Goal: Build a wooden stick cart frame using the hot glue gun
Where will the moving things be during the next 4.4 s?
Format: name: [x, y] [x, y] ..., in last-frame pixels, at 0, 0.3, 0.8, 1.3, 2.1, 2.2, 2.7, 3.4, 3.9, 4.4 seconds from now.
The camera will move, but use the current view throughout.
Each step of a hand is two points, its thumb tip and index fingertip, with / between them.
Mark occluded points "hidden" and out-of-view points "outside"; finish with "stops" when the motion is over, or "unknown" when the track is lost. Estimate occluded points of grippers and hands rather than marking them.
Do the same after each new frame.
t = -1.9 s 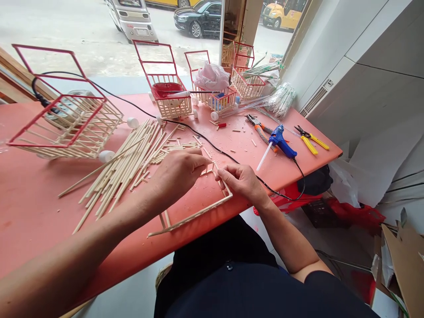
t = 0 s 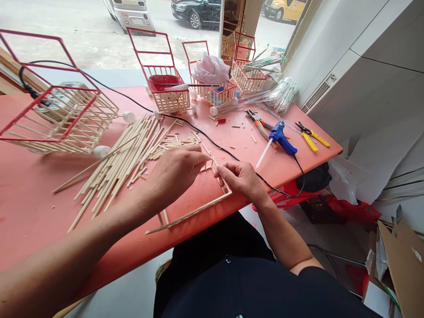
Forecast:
left hand: [206, 159]/[206, 170] [205, 158]/[207, 168] [205, 159]/[206, 169] [205, 159]/[206, 168] [205, 159]/[207, 165] [205, 159]/[207, 166] [202, 156]/[204, 163] [196, 153]/[203, 154] [195, 154]/[202, 160] [196, 155]/[202, 159]
right hand: [215, 167]/[215, 179] [215, 167]/[214, 179] [214, 166]/[214, 179] [218, 161]/[218, 177] [221, 161]/[218, 179] [221, 161]/[218, 179] [223, 160]/[221, 181] [218, 168]/[216, 181] [213, 172]/[214, 182] [212, 173]/[213, 182]

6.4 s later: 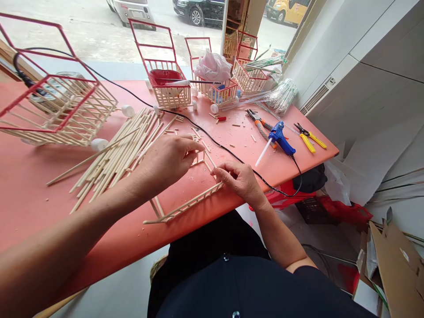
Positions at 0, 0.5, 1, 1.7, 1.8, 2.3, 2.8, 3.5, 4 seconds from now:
left hand: [196, 151]/[206, 151] [198, 151]/[205, 152] [197, 151]/[205, 152] [193, 148]/[199, 153] [195, 150]/[202, 154] [160, 118]/[166, 120] [105, 193]/[104, 161] [126, 201]/[126, 202] [148, 153]/[152, 153]
right hand: [211, 170]/[212, 180] [211, 170]/[212, 180] [211, 170]/[213, 180] [215, 166]/[211, 176] [216, 167]/[212, 179] [221, 158]/[217, 162] [210, 158]/[207, 158] [215, 172]/[216, 176] [210, 201]/[214, 203]

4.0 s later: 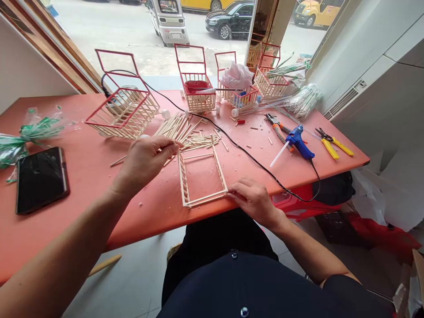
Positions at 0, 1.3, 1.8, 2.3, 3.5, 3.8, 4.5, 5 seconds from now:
left hand: [179, 148]/[181, 148] [182, 149]/[180, 161] [182, 148]/[180, 161] [183, 150]/[181, 162] [184, 152]/[183, 161] [185, 151]/[182, 160] [190, 153]/[188, 155] [185, 156]/[186, 152]
right hand: [225, 193]/[228, 196] [213, 143]/[213, 149] [211, 142]/[212, 135] [186, 148]/[191, 154] [189, 148]/[194, 158] [193, 144]/[196, 149] [220, 140]/[218, 146] [220, 142]/[219, 148]

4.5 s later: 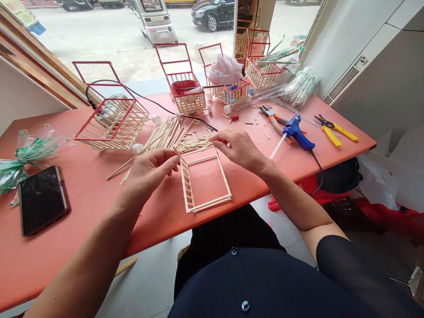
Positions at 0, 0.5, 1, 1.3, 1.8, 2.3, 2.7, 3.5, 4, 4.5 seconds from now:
wooden stick cart frame: [204, 178] [203, 178] [205, 178] [204, 180] [184, 179] [186, 169] [192, 177] [185, 169] stops
blue hot glue gun: [295, 131] [295, 131] [295, 131] [295, 131] [295, 131] [295, 131] [295, 131] [294, 129] [294, 128] [312, 121]
left hand: [183, 158]/[182, 159] [177, 161]/[180, 157] [188, 166]/[184, 157] [188, 165]/[186, 159] [188, 151]/[190, 149] [206, 152]/[205, 156] [213, 163]/[210, 168] [210, 179]/[208, 177] [205, 177]/[203, 185] [204, 177]/[206, 184]
right hand: [212, 140]/[211, 147] [213, 142]/[213, 149] [216, 144]/[216, 151] [216, 146]/[218, 154] [220, 166]/[219, 171] [210, 188]/[204, 188] [229, 180]/[223, 180] [295, 137]/[299, 129] [296, 140]/[303, 129] [299, 129]/[306, 124]

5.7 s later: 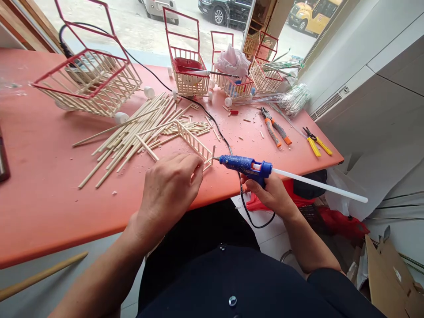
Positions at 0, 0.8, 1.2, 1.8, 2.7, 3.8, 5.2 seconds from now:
right hand: [243, 179]/[239, 178] [250, 173]/[251, 185] [249, 173]/[244, 178] [248, 174]/[252, 188] [247, 175]/[251, 189] [246, 174]/[253, 189] [247, 178]/[252, 188]

